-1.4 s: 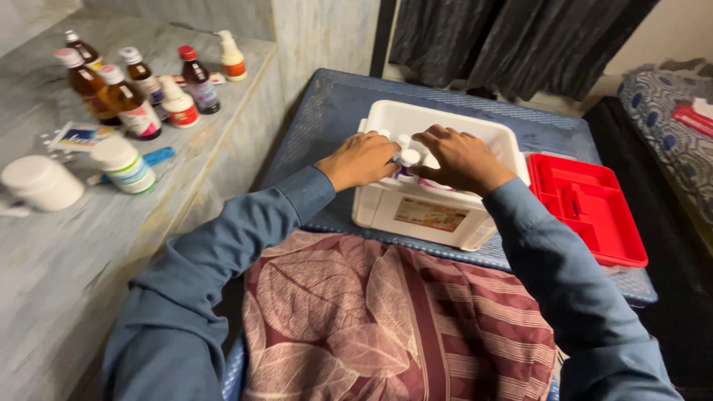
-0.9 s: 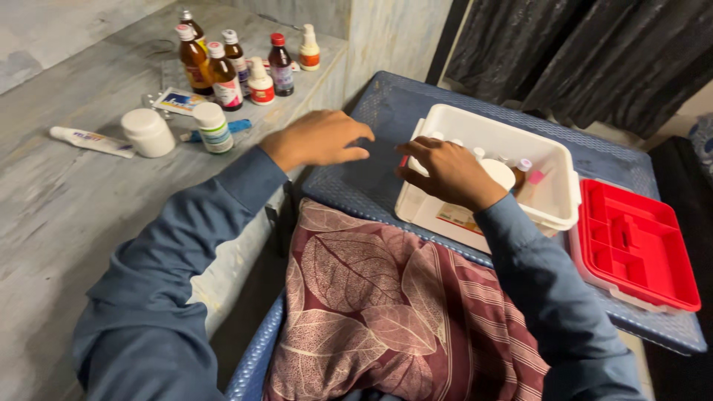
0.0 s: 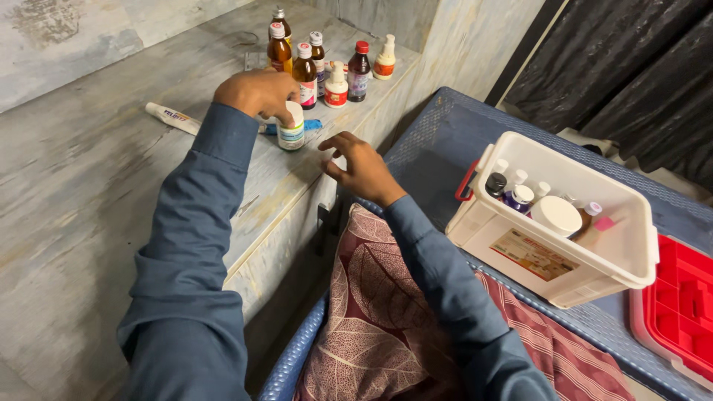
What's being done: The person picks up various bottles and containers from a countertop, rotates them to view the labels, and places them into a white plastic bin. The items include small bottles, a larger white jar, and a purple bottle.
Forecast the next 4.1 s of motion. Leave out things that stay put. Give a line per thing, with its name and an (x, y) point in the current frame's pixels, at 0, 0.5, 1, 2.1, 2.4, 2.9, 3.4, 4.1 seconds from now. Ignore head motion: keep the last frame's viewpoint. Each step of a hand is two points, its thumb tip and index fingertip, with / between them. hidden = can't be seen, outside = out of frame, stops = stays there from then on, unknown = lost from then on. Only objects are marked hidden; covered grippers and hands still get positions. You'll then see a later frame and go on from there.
white pill bottle with green and blue label: (290, 127) (343, 135) (432, 142) (585, 206) (565, 206) (562, 208) (570, 207) (570, 207)
left hand: (288, 126)/(292, 106) (347, 118)/(336, 118) (439, 122)/(424, 119) (589, 183)/(591, 184) (562, 187)/(565, 184) (560, 193)/(563, 181) stops
right hand: (321, 164)/(320, 149) (341, 156)/(349, 134) (434, 160)/(428, 140) (599, 222)/(567, 204) (584, 221)/(546, 203) (583, 222)/(542, 205) (591, 225)/(544, 204) (593, 228)/(544, 209)

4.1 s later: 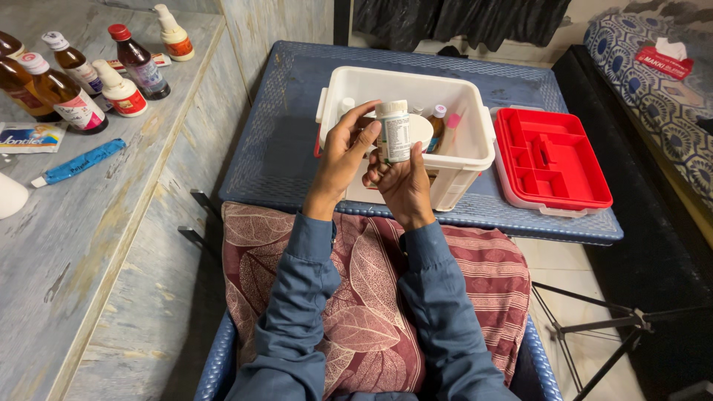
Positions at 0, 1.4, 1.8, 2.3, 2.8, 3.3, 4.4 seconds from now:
white pill bottle with green and blue label: (394, 131) (376, 140) (382, 143) (393, 138) (398, 136) stops
left hand: (377, 126)/(380, 104) (366, 121)/(380, 109) (365, 120)/(385, 110) (375, 128)/(385, 112) (377, 126)/(385, 110) (380, 128)/(388, 111) (383, 131)/(383, 126)
right hand: (424, 143)/(379, 142) (391, 155)/(379, 145) (407, 149)/(373, 141) (428, 147)/(374, 147) (411, 163)/(410, 137) (379, 165)/(417, 137) (390, 164)/(416, 140)

